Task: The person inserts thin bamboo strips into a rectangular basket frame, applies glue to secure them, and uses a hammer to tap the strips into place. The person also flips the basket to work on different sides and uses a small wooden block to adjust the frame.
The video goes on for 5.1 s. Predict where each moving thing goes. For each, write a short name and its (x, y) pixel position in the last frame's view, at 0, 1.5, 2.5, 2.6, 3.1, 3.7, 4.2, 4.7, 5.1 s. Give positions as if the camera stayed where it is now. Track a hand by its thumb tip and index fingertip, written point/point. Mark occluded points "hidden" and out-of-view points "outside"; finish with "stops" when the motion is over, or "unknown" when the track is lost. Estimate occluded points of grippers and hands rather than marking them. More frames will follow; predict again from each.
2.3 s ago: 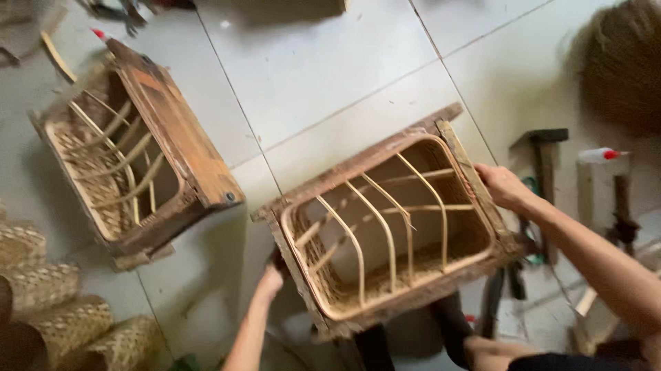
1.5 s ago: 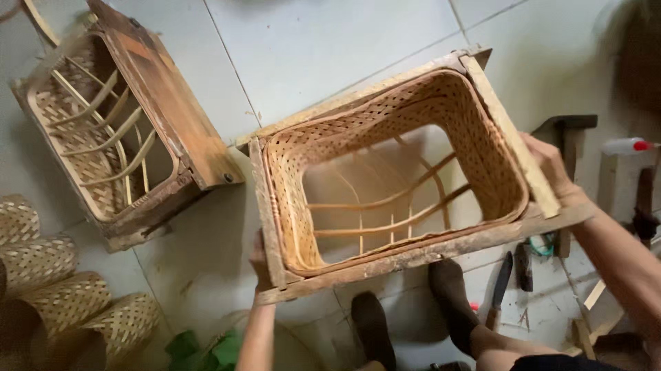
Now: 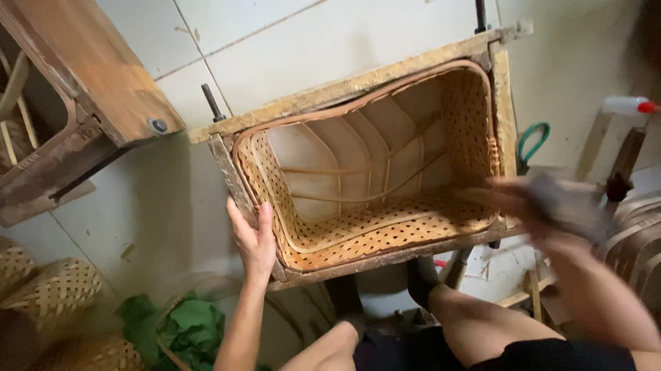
woven basket in wooden clamp frame: (367, 165) (388, 150) (369, 147) (368, 148) (376, 162) stops
hammer with wooden handle: (558, 206) (368, 238) (566, 97) (565, 103) (562, 120) stops
left hand: (265, 205)/(234, 189) (272, 191)/(241, 178) (250, 179)/(249, 157) (251, 179)/(248, 156) (298, 132)/(297, 119) (338, 106)/(336, 96) (332, 95)/(330, 70) (223, 146)/(188, 125) (251, 193)/(250, 174)
right hand: (494, 214)/(501, 204) (329, 251)/(332, 245) (559, 95)/(576, 89) (561, 100)/(578, 94) (449, 95)/(440, 79) (358, 99)/(362, 88) (370, 85)/(353, 59) (515, 60)/(504, 45) (478, 123)/(479, 102)

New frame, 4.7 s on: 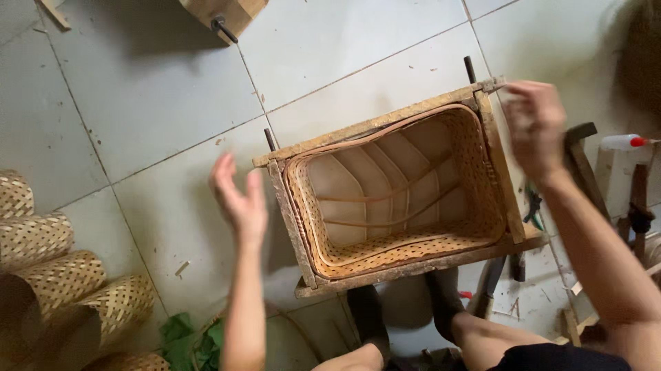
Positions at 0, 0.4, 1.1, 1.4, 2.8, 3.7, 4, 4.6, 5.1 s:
woven basket in wooden clamp frame: (393, 191) (394, 194) (394, 167) (398, 168) (387, 173) (335, 182) (374, 164) (406, 143) (353, 179)
left hand: (271, 176)/(249, 158) (287, 226)/(287, 211) (277, 225)/(270, 214) (291, 219)/(286, 204) (330, 262)/(314, 247) (303, 269)/(285, 251) (330, 270)/(298, 249) (339, 251)/(314, 225) (183, 152)/(156, 147)
right hand: (503, 107)/(492, 97) (488, 164)/(488, 147) (495, 142)/(493, 122) (495, 124)/(485, 107) (520, 264)/(523, 251) (581, 306)/(582, 297) (554, 240)/(553, 227) (500, 173)/(492, 163) (272, 37)/(266, 27)

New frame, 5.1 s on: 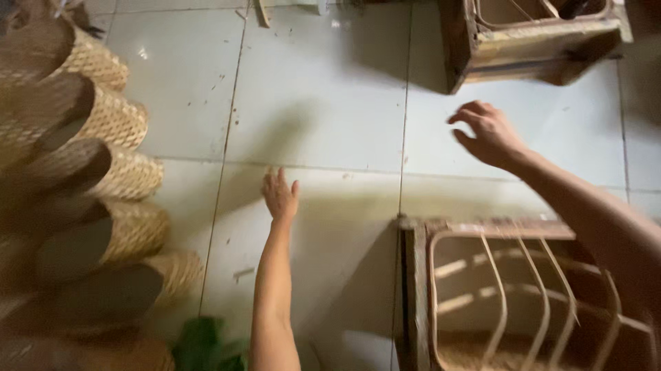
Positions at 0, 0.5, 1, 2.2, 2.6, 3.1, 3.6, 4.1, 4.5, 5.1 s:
woven basket in wooden clamp frame: (532, 299) (532, 299) (532, 299) (532, 299) (535, 311) (537, 311) stops
small glue bottle with red cap: (322, 5) (322, 5) (322, 5) (475, 240) outside outside outside stops
left hand: (299, 173)/(278, 158) (296, 172)/(269, 163) (299, 181)/(273, 172) (344, 256)/(330, 233) outside/(403, 326) outside/(401, 328) outside/(401, 327) stops
right hand: (452, 132)/(450, 122) (344, 60)/(351, 44) (321, 33)/(336, 1) (480, 262)/(460, 226) outside/(489, 347) outside/(468, 357) outside/(466, 356) outside/(464, 356) stops

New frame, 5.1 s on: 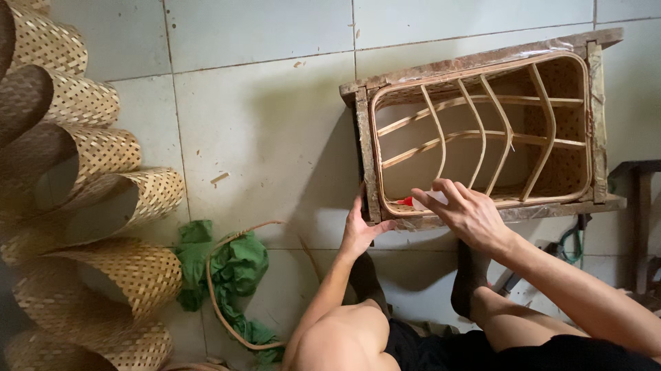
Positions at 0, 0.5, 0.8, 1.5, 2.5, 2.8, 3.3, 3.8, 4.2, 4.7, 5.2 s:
woven basket in wooden clamp frame: (480, 132) (480, 134) (480, 135) (469, 155) (469, 155) (469, 155) (469, 155) (469, 155) (469, 155) (469, 155) (479, 138)
small glue bottle with red cap: (423, 200) (423, 201) (423, 201) (434, 196) (312, 6) (312, 6) (312, 6) (312, 6) hidden hidden hidden
dark brown sandpaper piece: hidden hidden hidden hidden hidden hidden (561, 361) (562, 330) (455, 224) (402, 204) (378, 212)
left hand: (397, 224)/(366, 182) (396, 225)/(368, 183) (396, 226)/(370, 186) (380, 217)/(361, 185) (315, 136)/(295, 121) (294, 140)/(281, 123) (313, 137)/(308, 123) (400, 231)/(412, 210) (448, 228)/(453, 222) (388, 207)/(382, 190) (387, 229)/(361, 207)
right hand: (443, 212)/(415, 187) (443, 213)/(415, 187) (442, 213)/(415, 188) (444, 209)/(432, 183) (338, 4)/outside (546, 109)/(545, 87) outside/(574, 367) (577, 334)/(566, 319) (473, 246)/(463, 227) (419, 226)/(405, 206) (403, 225)/(383, 205)

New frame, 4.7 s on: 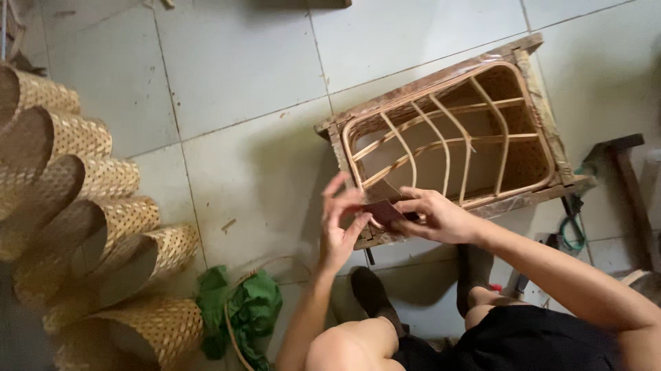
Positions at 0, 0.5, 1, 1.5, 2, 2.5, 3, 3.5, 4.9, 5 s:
dark brown sandpaper piece: (383, 210) (369, 225) (369, 228) (374, 230) (370, 231) (368, 224) (391, 235) (371, 204) (397, 229) (386, 215)
left hand: (367, 214)/(360, 200) (382, 240)/(354, 224) (386, 242)/(359, 226) (386, 239)/(357, 222) (384, 240)/(353, 223) (387, 240)/(353, 223) (387, 238)/(358, 220) stops
right hand: (401, 228)/(386, 212) (396, 233)/(373, 217) (404, 237)/(385, 233) (406, 232)/(388, 223) (409, 240)/(396, 228) (400, 235)/(383, 225) (412, 230)/(396, 217) (396, 222)/(364, 205) (409, 221)/(381, 219) (402, 225)/(375, 218)

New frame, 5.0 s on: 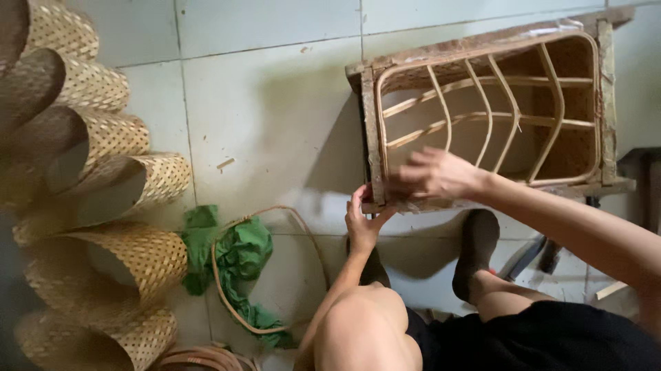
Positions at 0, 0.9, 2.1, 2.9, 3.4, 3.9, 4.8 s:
woven basket in wooden clamp frame: (487, 113) (478, 122) (480, 114) (474, 118) (463, 127) (460, 129) (467, 130)
dark brown sandpaper piece: (401, 183) (480, 140) (482, 212) (549, 275) (570, 335) (554, 307) (554, 307)
left hand: (396, 208)/(369, 186) (383, 185)/(365, 169) (358, 176)/(358, 170) (371, 177)/(363, 168) (437, 211)/(443, 194) (365, 143)/(349, 121) (338, 124)/(335, 112)
right hand: (412, 197)/(386, 185) (481, 160)/(468, 141) (504, 238)/(480, 220) (541, 280)/(548, 260) (587, 336)/(592, 333) (615, 215)/(630, 202) (624, 169)/(627, 163)

